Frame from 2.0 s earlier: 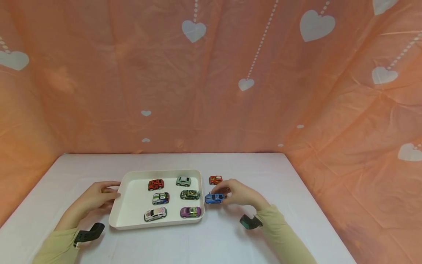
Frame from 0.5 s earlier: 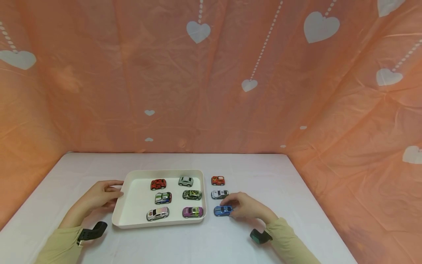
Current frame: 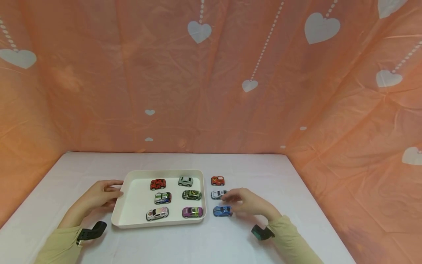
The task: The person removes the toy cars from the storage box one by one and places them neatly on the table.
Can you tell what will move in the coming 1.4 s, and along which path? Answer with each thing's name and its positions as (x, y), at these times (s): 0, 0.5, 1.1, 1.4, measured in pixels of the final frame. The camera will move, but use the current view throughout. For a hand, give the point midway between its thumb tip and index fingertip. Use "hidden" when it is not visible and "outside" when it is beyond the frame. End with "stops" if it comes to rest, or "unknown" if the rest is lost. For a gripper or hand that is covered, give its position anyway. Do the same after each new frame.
right hand: (224, 205) (217, 197) (195, 184) (182, 179)

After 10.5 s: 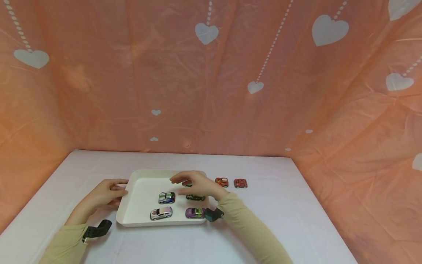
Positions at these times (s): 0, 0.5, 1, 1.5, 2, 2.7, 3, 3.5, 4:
silver toy car with green and blue stripes: (167, 197) (167, 197) (167, 197) (167, 197) (166, 198) (168, 199) (168, 198) (176, 192) (195, 188)
right hand: (172, 187) (167, 191) (163, 196) (163, 197) (163, 198) (165, 200) (166, 200) (173, 193) (192, 188)

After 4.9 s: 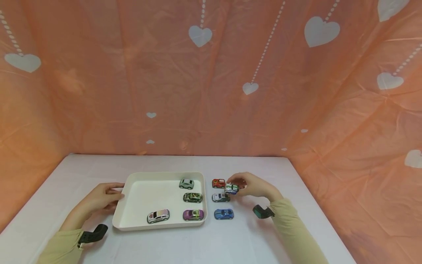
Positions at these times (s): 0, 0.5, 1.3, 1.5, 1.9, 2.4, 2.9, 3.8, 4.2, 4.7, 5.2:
silver toy car with green and blue stripes: (232, 189) (241, 195) stops
right hand: (229, 190) (239, 196) (241, 197) (241, 197) (242, 196) (242, 194) (234, 187) (190, 192) (171, 194) (158, 201) (155, 209)

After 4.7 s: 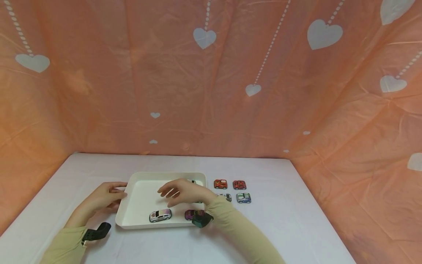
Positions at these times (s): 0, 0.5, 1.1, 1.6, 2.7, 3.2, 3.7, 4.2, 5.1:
white and pink toy car: (160, 216) (160, 216) (160, 216) (160, 216) (165, 210) (186, 202) (211, 199) (236, 205) (249, 212)
right hand: (160, 200) (157, 208) (158, 214) (158, 216) (164, 210) (183, 204) (209, 201) (234, 206) (248, 212)

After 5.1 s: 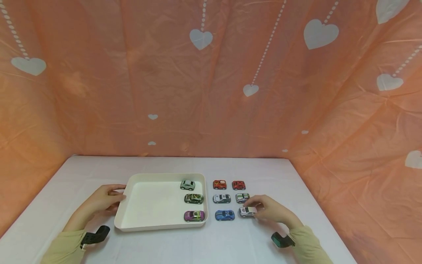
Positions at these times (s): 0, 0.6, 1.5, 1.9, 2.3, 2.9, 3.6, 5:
right hand: (247, 213) (248, 214) (238, 199) (222, 190) (203, 182) (186, 177) (182, 181) (181, 186)

